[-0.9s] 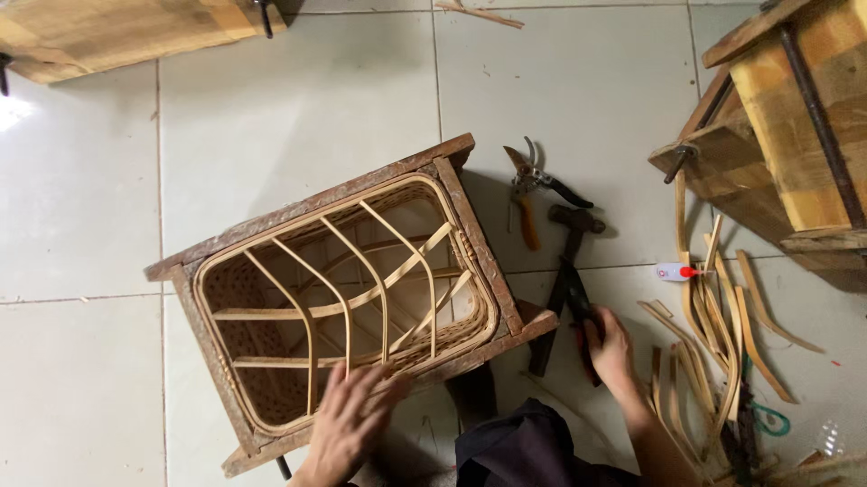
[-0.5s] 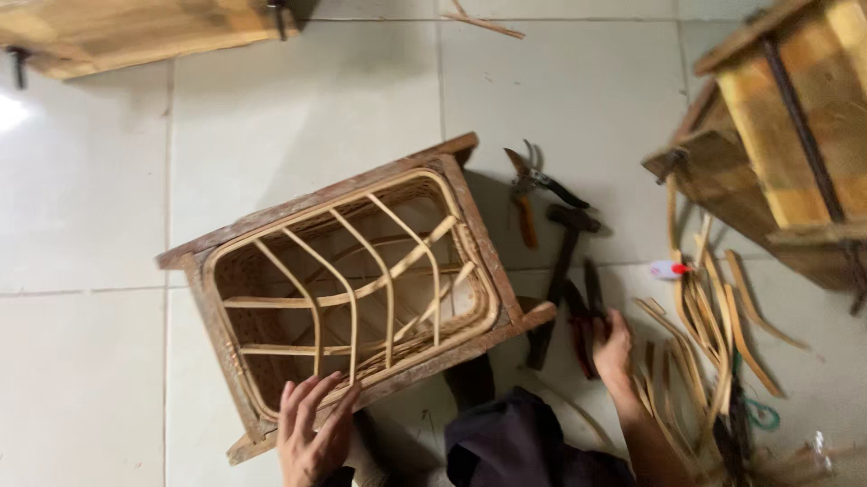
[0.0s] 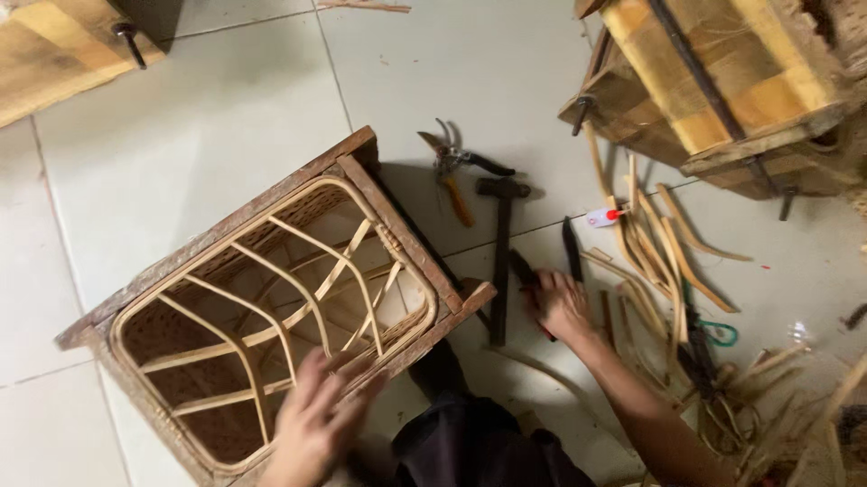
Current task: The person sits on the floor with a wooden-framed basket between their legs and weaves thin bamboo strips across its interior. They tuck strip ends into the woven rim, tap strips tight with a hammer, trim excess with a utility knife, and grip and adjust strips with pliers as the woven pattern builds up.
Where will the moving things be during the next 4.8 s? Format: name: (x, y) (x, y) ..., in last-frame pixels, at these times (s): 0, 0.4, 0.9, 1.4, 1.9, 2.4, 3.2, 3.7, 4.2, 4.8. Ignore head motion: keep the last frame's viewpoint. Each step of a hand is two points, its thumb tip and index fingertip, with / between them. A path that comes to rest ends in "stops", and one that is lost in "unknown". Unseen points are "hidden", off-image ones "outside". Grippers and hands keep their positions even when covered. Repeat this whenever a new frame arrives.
red-handled pliers: (536, 294) (549, 284) (519, 263) (328, 308) (242, 310) (239, 315) (240, 319) (234, 326) (275, 340) (264, 347)
left hand: (367, 398)/(380, 377) (447, 371)/(465, 350) (455, 307)/(474, 287) (226, 382)/(180, 370) (224, 361)/(193, 349) (227, 364)/(199, 350) (225, 370)/(201, 357) (228, 371)/(206, 362) (233, 389)/(202, 360) (230, 384)/(204, 360)
right hand: (528, 294)/(534, 276) (535, 274)/(534, 255) (517, 250)/(478, 241) (357, 329)/(337, 314) (269, 300)/(267, 291) (262, 299)/(275, 292) (259, 321)/(276, 300) (253, 322)/(277, 305) (297, 338)/(303, 321) (284, 351)/(293, 329)

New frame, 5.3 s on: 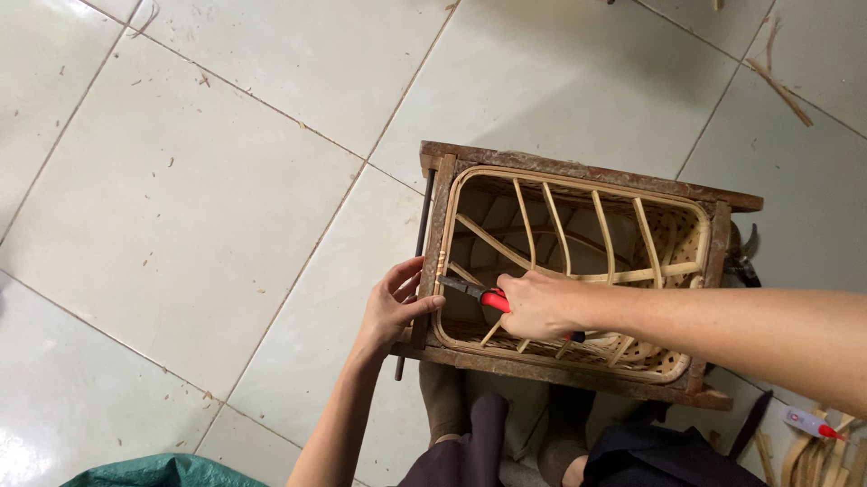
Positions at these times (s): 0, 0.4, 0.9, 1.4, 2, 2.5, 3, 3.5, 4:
red-handled pliers: (493, 299) (561, 307) (666, 412) (649, 437) (580, 350) (559, 353) (555, 357) (554, 360) (549, 347)
left hand: (441, 300)/(423, 260) (436, 305)/(420, 256) (433, 339)/(405, 283) (517, 400)/(546, 370) (471, 402)/(491, 362) (474, 408)/(492, 365) (476, 408)/(496, 365) (477, 407)/(496, 365) (444, 385)/(469, 357)
right hand: (515, 318)/(517, 300) (574, 340)/(562, 312) (663, 434)/(636, 405) (649, 455)/(621, 424) (591, 348)/(562, 304) (593, 360)/(558, 313) (572, 347)/(564, 323) (564, 350)/(566, 329) (563, 349)/(553, 304)

